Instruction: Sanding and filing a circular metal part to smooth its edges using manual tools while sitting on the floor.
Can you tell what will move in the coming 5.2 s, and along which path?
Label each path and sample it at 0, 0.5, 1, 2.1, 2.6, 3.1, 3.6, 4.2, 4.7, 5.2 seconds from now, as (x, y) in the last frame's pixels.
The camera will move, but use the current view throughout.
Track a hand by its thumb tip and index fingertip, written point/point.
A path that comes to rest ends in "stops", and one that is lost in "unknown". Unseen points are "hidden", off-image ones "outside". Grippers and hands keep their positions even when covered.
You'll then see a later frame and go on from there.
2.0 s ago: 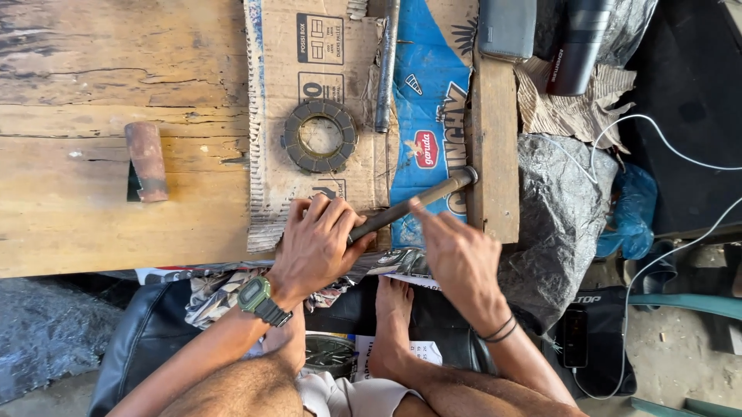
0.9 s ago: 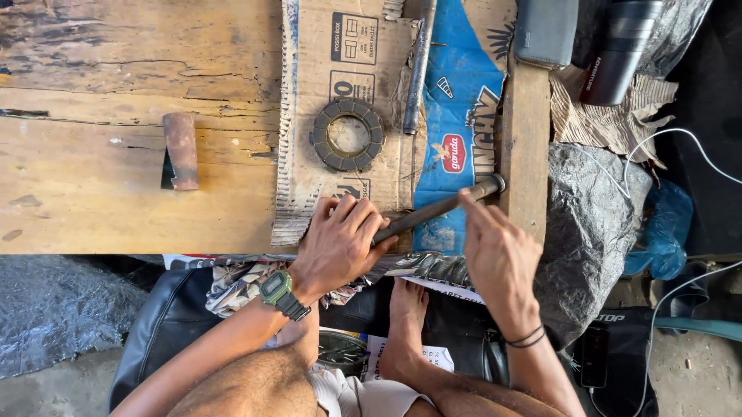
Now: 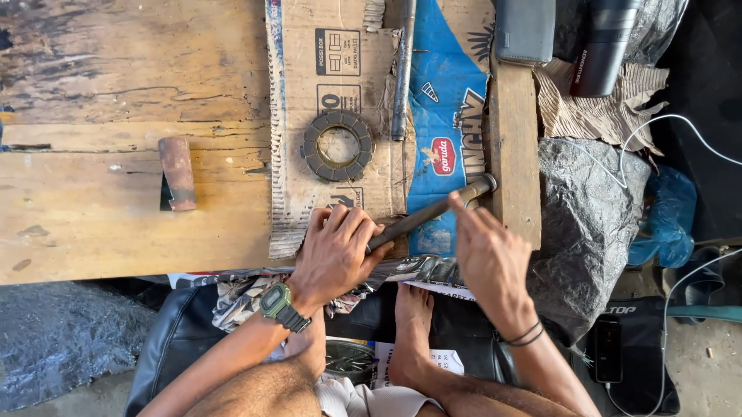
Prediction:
right hand: (463, 213)/(449, 196) (449, 219)/(434, 200) (438, 231)/(425, 213) (472, 213)/(460, 197) (469, 216)/(460, 199) (437, 231)/(423, 212) (432, 234)/(418, 214) (452, 226)/(440, 209) (467, 220)/(455, 201) (468, 219)/(458, 200)

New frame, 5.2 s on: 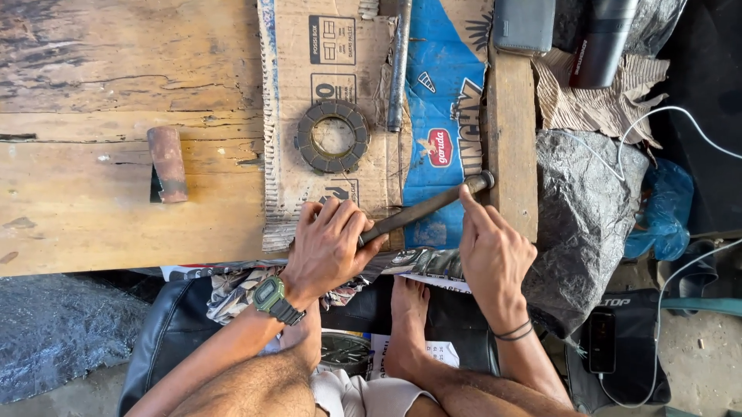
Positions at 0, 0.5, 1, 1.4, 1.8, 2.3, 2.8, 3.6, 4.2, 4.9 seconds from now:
right hand: (467, 210)/(457, 190) (465, 209)/(451, 188) (461, 208)/(449, 191) (468, 207)/(454, 188) (468, 204)/(454, 187) (479, 205)/(467, 184) (469, 208)/(455, 189) (457, 210)/(445, 192) (470, 200)/(456, 184) (433, 215)/(417, 200)

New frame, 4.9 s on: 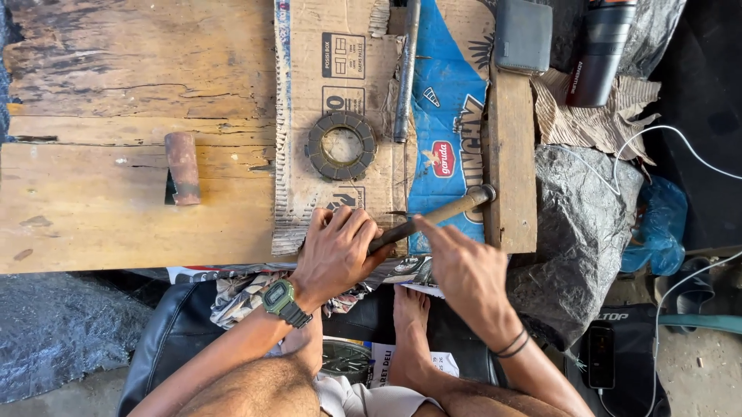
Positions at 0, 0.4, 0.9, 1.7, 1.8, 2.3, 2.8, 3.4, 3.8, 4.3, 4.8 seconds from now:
left hand: (394, 242)/(373, 236) (394, 241)/(373, 236) (393, 241)/(373, 235) (395, 243)/(374, 234) (394, 242)/(373, 234) (393, 237)/(375, 232) (396, 241)/(373, 233) (395, 238)/(372, 235) (391, 230)/(378, 228) (389, 230)/(371, 229) (391, 237)/(385, 224)
right hand: (436, 228)/(420, 213) (428, 231)/(413, 217) (432, 229)/(418, 215) (465, 216)/(452, 198) (440, 228)/(426, 210) (427, 237)/(410, 219) (428, 235)/(413, 215) (451, 219)/(438, 201) (449, 222)/(434, 204) (464, 210)/(451, 191) (462, 222)/(459, 196)

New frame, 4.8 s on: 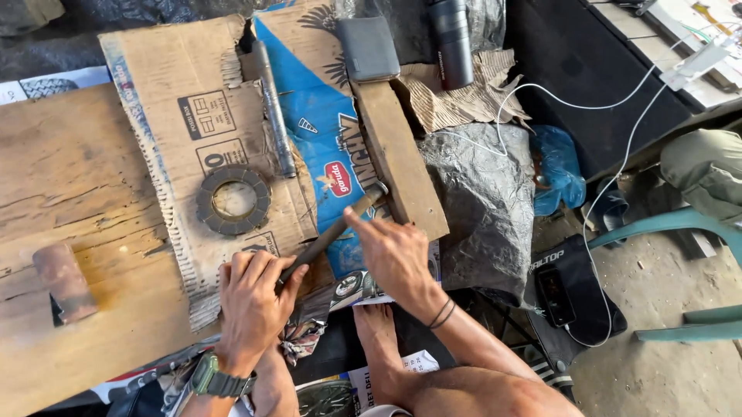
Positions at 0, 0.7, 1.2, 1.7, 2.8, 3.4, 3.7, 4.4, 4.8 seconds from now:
long dark metal rod with flanged head: (327, 239) (318, 238) (321, 240) (316, 236) (312, 233) stops
left hand: (304, 269)/(293, 259) (298, 265)/(285, 265) (302, 271)/(286, 271) (293, 262)/(282, 267) (294, 263)/(282, 261) stops
right hand: (360, 230)/(347, 209) (355, 220)/(337, 208) (362, 216)/(346, 205) (349, 222)/(334, 210) (324, 242)/(305, 232) (356, 203)/(343, 194) (329, 234)/(315, 226) (341, 218)/(329, 209) (348, 210)/(338, 200)

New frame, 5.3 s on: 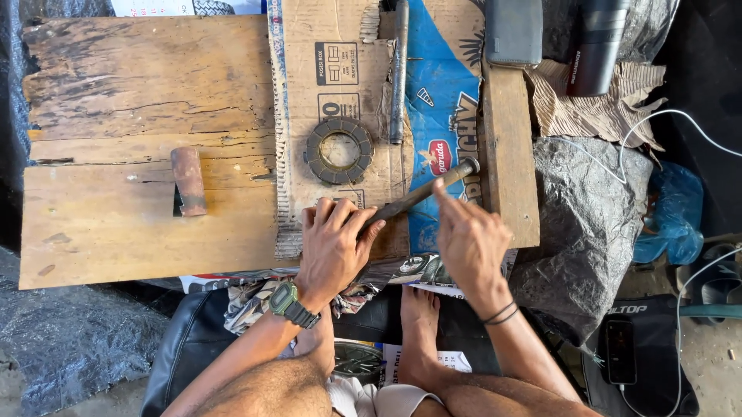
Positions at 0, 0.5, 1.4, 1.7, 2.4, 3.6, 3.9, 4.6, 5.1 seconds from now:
right hand: (445, 198)/(436, 184) (440, 197)/(431, 183) (445, 191)/(437, 176) (444, 193)/(433, 179) (432, 205)/(418, 189) (432, 201)/(416, 187) (462, 187)/(448, 173) (427, 209)/(407, 193) (450, 195)/(433, 180)

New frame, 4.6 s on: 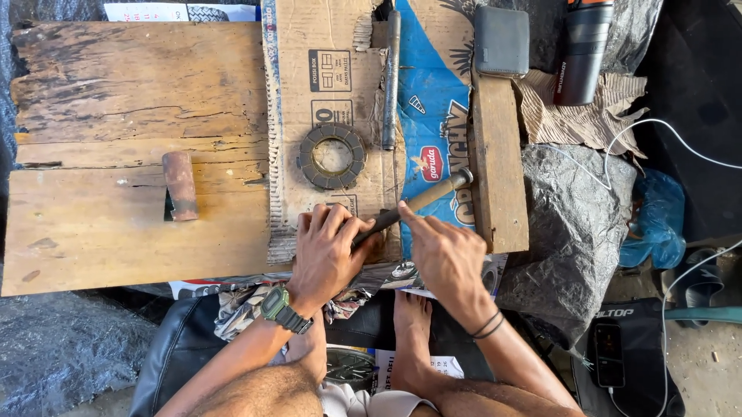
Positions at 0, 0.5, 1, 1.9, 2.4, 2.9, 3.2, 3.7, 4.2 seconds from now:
long dark metal rod with flanged head: (406, 208) (407, 208) (409, 200) (404, 194) (401, 190) (403, 189) (402, 191) (400, 189) (397, 187)
left hand: (380, 231)/(366, 231) (377, 229)/(366, 228) (376, 223)/(366, 223) (371, 216)/(362, 211) (371, 216)/(364, 207) (371, 219)/(362, 213) (371, 219)/(362, 213) (372, 218)/(363, 209) (368, 214)/(362, 206)
right hand: (421, 216)/(402, 200) (444, 203)/(427, 188) (454, 191)/(441, 178) (450, 188)/(438, 177) (422, 197)/(408, 185) (417, 199)/(402, 188) (434, 185)/(422, 173) (423, 193)/(410, 179) (418, 196)/(406, 183)

